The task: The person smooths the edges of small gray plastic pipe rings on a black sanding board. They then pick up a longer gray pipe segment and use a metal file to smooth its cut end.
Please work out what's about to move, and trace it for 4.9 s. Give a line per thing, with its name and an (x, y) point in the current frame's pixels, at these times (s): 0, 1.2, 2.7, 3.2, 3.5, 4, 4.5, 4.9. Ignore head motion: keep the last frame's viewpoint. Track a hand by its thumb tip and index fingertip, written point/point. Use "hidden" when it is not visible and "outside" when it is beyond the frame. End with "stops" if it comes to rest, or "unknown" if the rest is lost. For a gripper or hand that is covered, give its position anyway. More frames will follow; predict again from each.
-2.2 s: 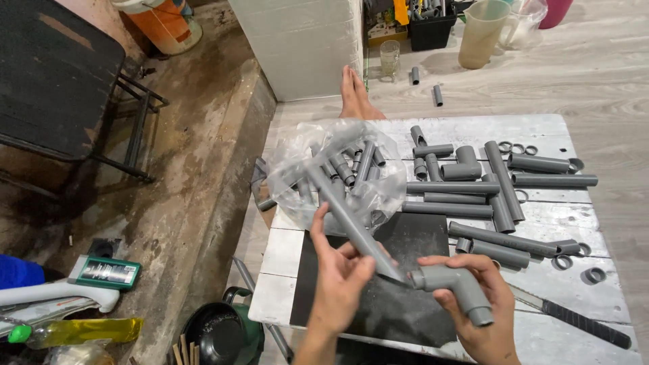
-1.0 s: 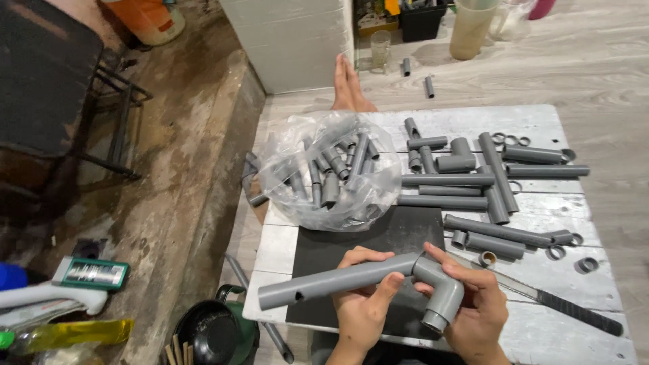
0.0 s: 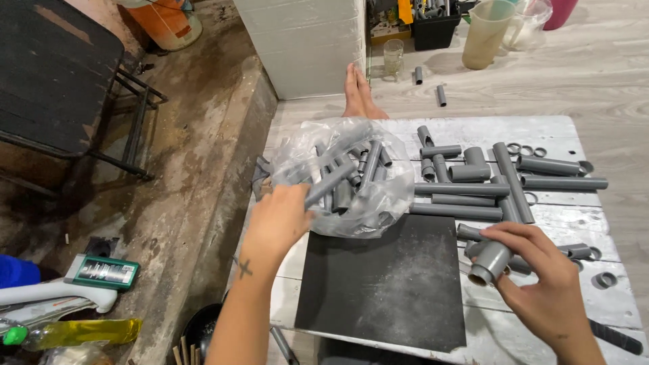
gray pipe elbow fitting: (489, 253) (347, 174) hidden (350, 174) stops
clear plastic bag of pipe pieces: (343, 177) (325, 174) (335, 178) (337, 176) (346, 177) stops
gray pipe with a slanted cut end: (370, 167) (370, 167) (370, 167) (370, 167) (370, 167) (369, 173) (350, 196) (360, 230)
left hand: (305, 217)/(304, 195) (290, 186)/(284, 174) (286, 110)/(275, 51) (346, 196)/(352, 191) (372, 198)/(358, 197) (355, 192)/(345, 194) (307, 208)/(308, 201) (303, 237)/(312, 230)
right hand: (490, 276)/(484, 237) (357, 202)/(362, 198) (380, 53)/(306, 52) (388, 246)/(378, 231) (405, 253)/(399, 241) (410, 235)/(405, 221) (416, 222)/(406, 180) (409, 249)/(398, 216)

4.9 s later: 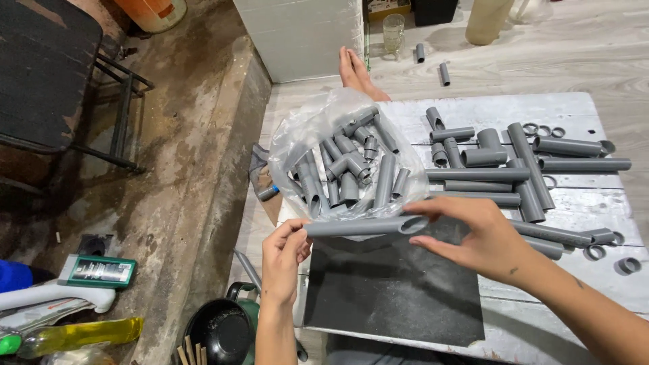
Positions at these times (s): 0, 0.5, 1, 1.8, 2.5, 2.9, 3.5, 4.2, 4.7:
gray pipe with a slanted cut end: (365, 227) (400, 267) (484, 347) (448, 342) (446, 320) (444, 307) (414, 235) (363, 139) (363, 139)
short gray pipe segment: (385, 134) (385, 134) (385, 134) (385, 134) (385, 134) (385, 134) (385, 134) (386, 130) (398, 153)
left hand: (303, 234)/(312, 226) (329, 269)/(344, 264) (405, 320)/(408, 311) (430, 335)/(442, 327) (394, 305)/(389, 288) (374, 294)/(380, 285) (329, 281)/(344, 277) (417, 338)/(419, 318) (426, 334)/(426, 314)
right hand: (419, 246)/(407, 211) (444, 288)/(432, 258) (482, 339)/(444, 314) outside/(434, 328) (483, 363)/(474, 306) (497, 341)/(494, 314) (462, 267)/(457, 244) (391, 141)/(411, 138) (419, 169)/(419, 158)

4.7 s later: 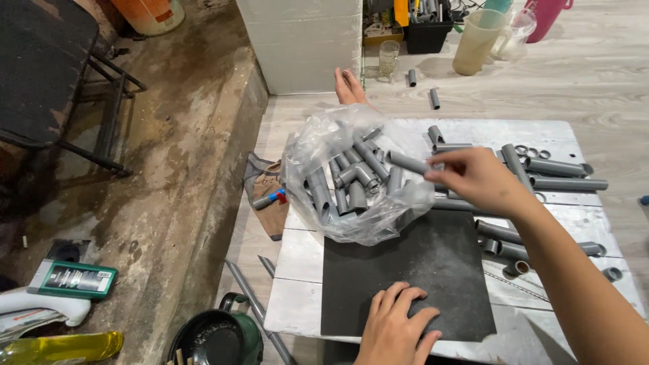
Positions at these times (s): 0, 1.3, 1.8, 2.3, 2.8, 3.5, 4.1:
short gray pipe segment: (411, 163) (458, 287) (457, 277) (443, 274) (442, 269) (459, 268) (460, 269)
metal saw blade with black handle: (522, 288) (565, 303) (564, 306) (564, 347) (553, 328) (470, 285) (470, 289)
left hand: (435, 337)/(435, 317) (431, 279)/(430, 264) (440, 291)/(426, 278) (432, 293)/(439, 269) (449, 280)/(445, 260) (467, 278)/(462, 258) (466, 277)/(465, 263)
right hand: (430, 178)/(428, 169) (601, 336)/(607, 313) (606, 336)/(607, 319) outside/(603, 362) outside outside/(504, 345) outside/(503, 352)

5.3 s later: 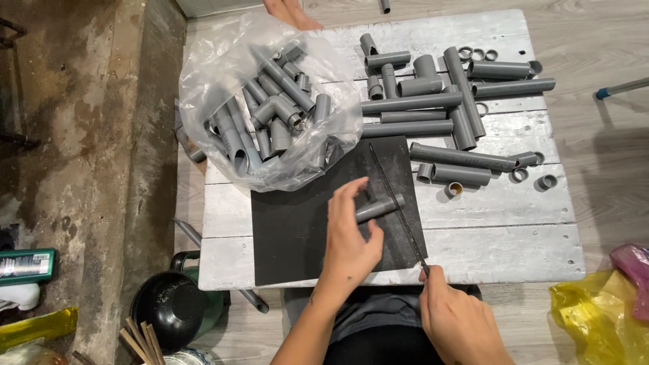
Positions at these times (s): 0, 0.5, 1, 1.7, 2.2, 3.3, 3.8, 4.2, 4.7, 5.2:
short gray pipe segment: (377, 209) (374, 210) (375, 207) (376, 208) (373, 211) (374, 211) (374, 212) (372, 212) (374, 214) (363, 221)
metal saw blade with black handle: (403, 218) (402, 217) (401, 219) (407, 220) (413, 226) (406, 214) (418, 231) (416, 230) (408, 217) (394, 215)
left hand: (369, 227)/(366, 180) (340, 208)/(349, 186) (386, 213)/(384, 199) (385, 212)/(385, 197) (386, 212)/(385, 199) (387, 213)/(386, 201) (387, 213)/(386, 201) (386, 214)/(386, 203) (386, 219)/(385, 203) (347, 238)/(333, 205)
right hand: (428, 291)/(431, 282) (427, 291)/(431, 285) (428, 289)/(431, 281) (433, 290)/(442, 294) (440, 291)/(449, 297) (430, 289)/(440, 289) (441, 303)/(454, 302) (442, 298)/(454, 298) (435, 282)/(445, 284) (424, 279)/(434, 289)

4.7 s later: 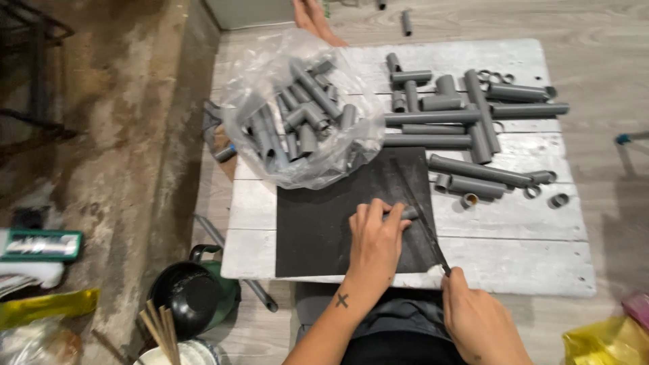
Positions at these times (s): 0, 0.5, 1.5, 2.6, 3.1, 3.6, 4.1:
clear plastic bag of pipe pieces: (302, 109) (302, 109) (308, 122) (299, 83) (295, 55) (310, 82) (325, 91)
short gray pipe segment: (393, 216) (383, 222) (390, 238) stops
metal saw blade with black handle: (423, 225) (410, 222) (386, 186) (390, 191) (393, 189) stops
left hand: (404, 221)/(404, 206) (367, 237)/(355, 205) (314, 200)/(314, 160) (270, 49)/(276, 39) outside (360, 68)/(356, 51) (316, 214)/(311, 199)
right hand: (447, 289)/(457, 292) (437, 285)/(445, 296) (414, 247)/(415, 226) stops

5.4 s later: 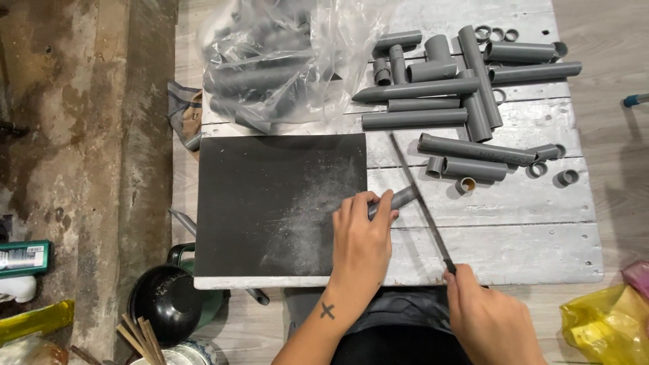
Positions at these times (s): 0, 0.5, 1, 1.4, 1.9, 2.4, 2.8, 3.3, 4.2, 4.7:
metal saw blade with black handle: (426, 211) (435, 223) (429, 211) (408, 185) (412, 197) (414, 197) (414, 200) (417, 207) stops
long gray pipe with a pointed end: (416, 90) (416, 90) (416, 90) (416, 90) (416, 90) (416, 90) (416, 90) (416, 90) (456, 62) (434, 33)
long straight gray pipe: (414, 119) (414, 119) (414, 119) (414, 119) (414, 119) (414, 119) (421, 119) (451, 127) (440, 114) (440, 114)
long gray pipe with a plain end: (480, 77) (480, 77) (480, 77) (480, 77) (480, 77) (480, 77) (480, 77) (495, 68) stops
left hand: (392, 213)/(390, 191) (392, 207)/(391, 188) (389, 210)/(392, 193) (386, 209)/(390, 190) (389, 206)/(390, 190) (390, 204)/(390, 185) (375, 135)/(380, 114) (427, 98)/(406, 117) (396, 58)/(398, 61) (426, 35)/(435, 34)
right hand: (454, 277)/(461, 287) (471, 296)/(482, 303) (460, 285)/(473, 291) (437, 254)/(451, 256) (441, 264)/(454, 263) (447, 270)/(463, 268) (453, 269)/(463, 273) (448, 270)/(458, 268) stops

